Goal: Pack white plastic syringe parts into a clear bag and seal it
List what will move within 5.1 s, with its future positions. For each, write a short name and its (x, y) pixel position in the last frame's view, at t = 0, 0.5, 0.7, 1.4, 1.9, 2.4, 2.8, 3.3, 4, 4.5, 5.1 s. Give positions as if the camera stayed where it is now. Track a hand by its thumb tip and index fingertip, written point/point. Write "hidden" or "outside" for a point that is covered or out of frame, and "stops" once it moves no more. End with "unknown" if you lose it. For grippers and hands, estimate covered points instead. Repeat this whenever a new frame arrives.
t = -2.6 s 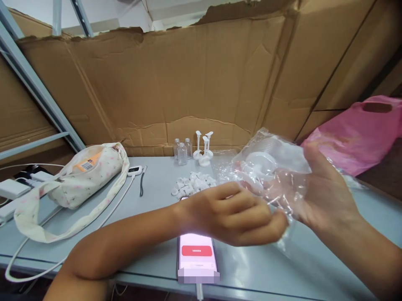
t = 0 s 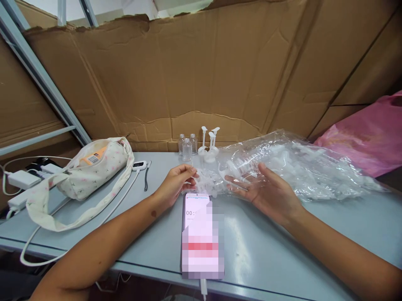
clear plastic bag: (246, 163) (251, 160) (254, 162) (267, 159) (266, 157) (266, 151) (267, 134) (249, 127) (251, 121) (271, 119) (229, 224)
clear syringe with white plunger: (242, 164) (244, 164) (238, 166) (180, 158) (175, 166) stops
white plastic nozzle pieces: hidden hidden hidden hidden hidden (302, 148) (297, 125) (246, 137) (209, 164) (211, 160) (211, 160)
left hand: (198, 166)/(195, 172) (200, 173)/(204, 171) (208, 183)/(212, 173) (171, 167)/(174, 162) (165, 169)/(169, 164) (197, 164)/(201, 164) (201, 171)/(200, 168) (196, 168)/(193, 168) (196, 172)/(201, 165) (196, 162)/(198, 158) (203, 169)/(202, 178)
right hand: (256, 163)/(255, 166) (263, 159)/(263, 165) (258, 162)/(254, 168) (281, 145)/(268, 143) (277, 147)/(264, 144) (266, 149)/(253, 140) (252, 134)/(240, 129) (232, 137)/(231, 128) (238, 136)/(233, 128) (272, 129)/(263, 122) (231, 203)/(225, 205)

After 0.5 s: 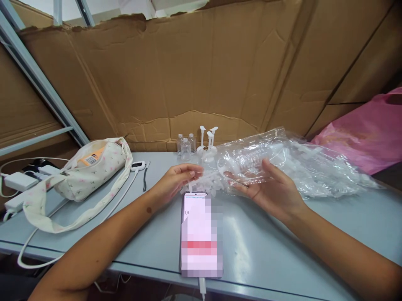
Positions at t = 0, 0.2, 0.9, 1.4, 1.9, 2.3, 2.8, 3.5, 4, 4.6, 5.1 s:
clear plastic bag: (248, 159) (252, 161) (265, 157) (263, 156) (263, 149) (263, 133) (246, 126) (248, 120) (268, 118) (227, 223) (227, 229)
clear syringe with white plunger: (242, 163) (236, 165) (178, 158) (173, 166) stops
white plastic nozzle pieces: hidden hidden hidden hidden (299, 146) (293, 123) (243, 137) (207, 163) (209, 160) stops
left hand: (198, 173)/(202, 170) (206, 182)/(211, 172) (169, 167)/(172, 162) (163, 169)/(167, 164) (195, 164)/(199, 163) (199, 170)/(198, 168) (194, 168)/(192, 167) (195, 172)/(199, 165) (194, 162)/(196, 158) (201, 168)/(201, 177) (201, 178)/(200, 183)
right hand: (260, 158)/(261, 164) (256, 160)/(252, 166) (278, 143)/(265, 142) (274, 145)/(261, 143) (263, 148)/(250, 139) (249, 133)/(237, 128) (229, 136)/(228, 127) (236, 135)/(231, 127) (269, 128)/(260, 121) (229, 202)/(224, 204) (238, 177)/(242, 190)

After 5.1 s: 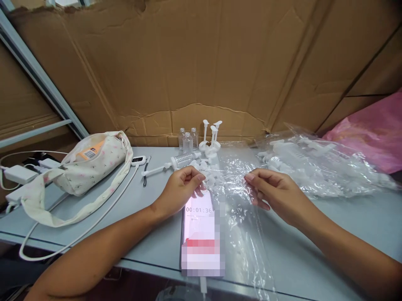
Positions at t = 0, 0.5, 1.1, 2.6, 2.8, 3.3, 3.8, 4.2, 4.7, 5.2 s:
clear plastic bag: (231, 230) (225, 245) (230, 248) (237, 217) (225, 166) (237, 152) (231, 138) (228, 141) (220, 146) (216, 123)
left hand: (204, 175)/(202, 180) (221, 201)/(221, 203) (223, 199)/(220, 206) (207, 181)/(206, 194) (202, 171)/(203, 182) (211, 193)/(214, 188) (199, 175)/(200, 154) (211, 186)/(219, 187) (211, 183)/(216, 182) (201, 189)/(206, 191)
right hand: (244, 175)/(248, 189) (225, 199)/(232, 217) (231, 196)/(241, 216) (256, 169)/(258, 179) (250, 180)/(247, 188) (252, 175)/(250, 183) (249, 179)/(250, 187) (259, 173)/(251, 172) (254, 203)/(240, 190) (247, 204)/(237, 182)

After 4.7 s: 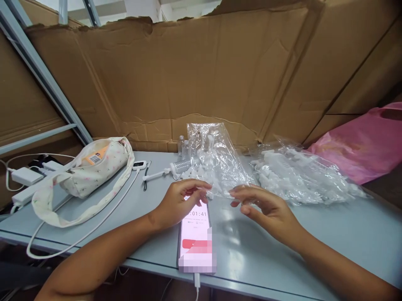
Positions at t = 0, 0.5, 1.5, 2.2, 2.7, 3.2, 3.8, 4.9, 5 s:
clear plastic bag: (215, 159) (213, 136) (222, 149) (222, 157) (228, 143) (231, 153) (266, 135) (236, 172) (237, 168)
left hand: (207, 190)/(211, 189) (198, 195)/(202, 197) (205, 192)/(193, 195) (218, 213)/(217, 188) (206, 197)/(212, 185) (211, 202)/(218, 199) (172, 165)/(174, 158) (176, 172)/(177, 160) (178, 172)/(179, 158)
right hand: (241, 208)/(231, 197) (236, 209)/(229, 190) (238, 197)/(237, 194) (236, 205)/(227, 192) (243, 199)/(238, 182) (229, 202)/(226, 186) (264, 172)/(282, 149) (244, 179)/(241, 170) (239, 182)/(237, 173)

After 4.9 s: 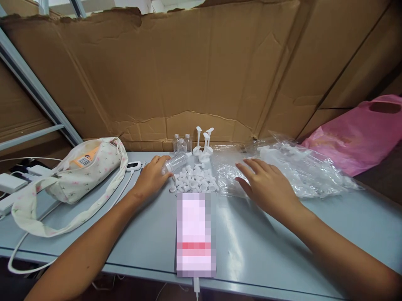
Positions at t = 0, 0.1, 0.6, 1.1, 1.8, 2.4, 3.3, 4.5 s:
clear syringe with white plunger: (168, 167) (170, 166) (207, 189) (226, 188) (239, 192) (242, 199) (243, 186) (248, 183)
left hand: (171, 172)/(171, 159) (173, 172)/(174, 158) (199, 194)/(216, 195) (202, 198)/(213, 191) (206, 201)/(200, 194) (198, 187)/(191, 208) (196, 187)/(196, 181) (191, 177)/(191, 171)
right hand: (241, 176)/(238, 167) (236, 179)/(234, 171) (226, 200)/(213, 186) (230, 196)/(226, 189) (247, 181)/(234, 182) (248, 202)/(234, 186) (253, 187)/(239, 175) (253, 184)/(243, 172)

